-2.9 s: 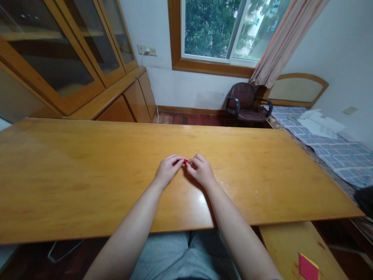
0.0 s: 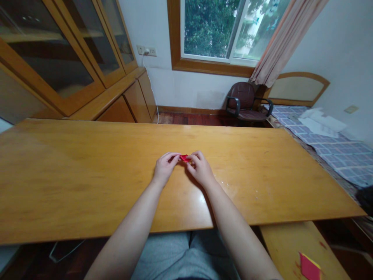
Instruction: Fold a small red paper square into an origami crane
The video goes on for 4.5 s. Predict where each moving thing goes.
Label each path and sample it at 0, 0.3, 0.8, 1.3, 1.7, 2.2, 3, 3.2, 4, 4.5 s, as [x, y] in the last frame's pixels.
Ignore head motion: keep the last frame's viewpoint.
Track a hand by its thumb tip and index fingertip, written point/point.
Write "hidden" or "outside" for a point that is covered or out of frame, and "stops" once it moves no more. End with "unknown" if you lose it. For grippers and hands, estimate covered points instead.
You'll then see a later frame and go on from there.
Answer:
left hand: [179, 157]/[180, 157] [180, 157]/[181, 157] [182, 158]/[183, 153] [184, 162]/[185, 158] [183, 160]/[183, 158] [184, 160]/[182, 159] [182, 160]/[182, 160] [183, 162]/[184, 161] stops

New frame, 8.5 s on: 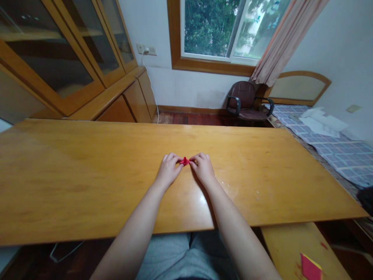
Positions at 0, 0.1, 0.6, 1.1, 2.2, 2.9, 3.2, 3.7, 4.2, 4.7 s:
small red folded origami paper: [185, 162] [185, 162] [185, 159] [185, 158] [184, 157] [185, 160] [184, 163] [182, 177] [181, 175] [184, 167]
left hand: [183, 163]/[183, 162] [184, 164]/[184, 163] [183, 163]/[182, 159] [182, 160]/[181, 160] [182, 161]/[182, 160] [182, 162]/[181, 159] [179, 162]/[180, 154] [182, 162]/[183, 161] [173, 156]/[172, 153] [175, 157]/[176, 156]
right hand: [190, 162]/[189, 161] [191, 161]/[189, 161] [188, 164]/[187, 161] [187, 164]/[186, 160] [190, 162]/[189, 163] [193, 162]/[190, 162] [192, 161]/[189, 161] [189, 164]/[186, 162] [182, 178]/[180, 171] [186, 169]/[187, 169]

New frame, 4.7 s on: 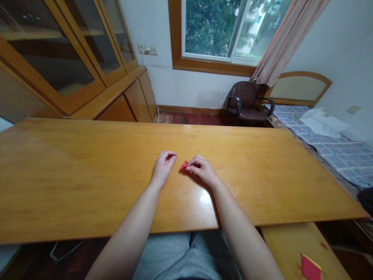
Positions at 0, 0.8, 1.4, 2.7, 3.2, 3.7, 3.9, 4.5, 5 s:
left hand: [176, 156]/[176, 156] [184, 160]/[186, 160] [182, 161]/[184, 162] [184, 163]/[185, 164] [185, 163]/[185, 164] [184, 161]/[183, 163] [181, 157]/[180, 159] [181, 158]/[179, 161] [181, 159]/[180, 162]
right hand: [186, 168]/[187, 168] [189, 165]/[187, 165] [190, 162]/[188, 162] [188, 165]/[186, 166] [188, 165]/[186, 167] [190, 163]/[187, 161] [186, 167]/[187, 159] [189, 167]/[186, 164] [188, 163]/[185, 163]

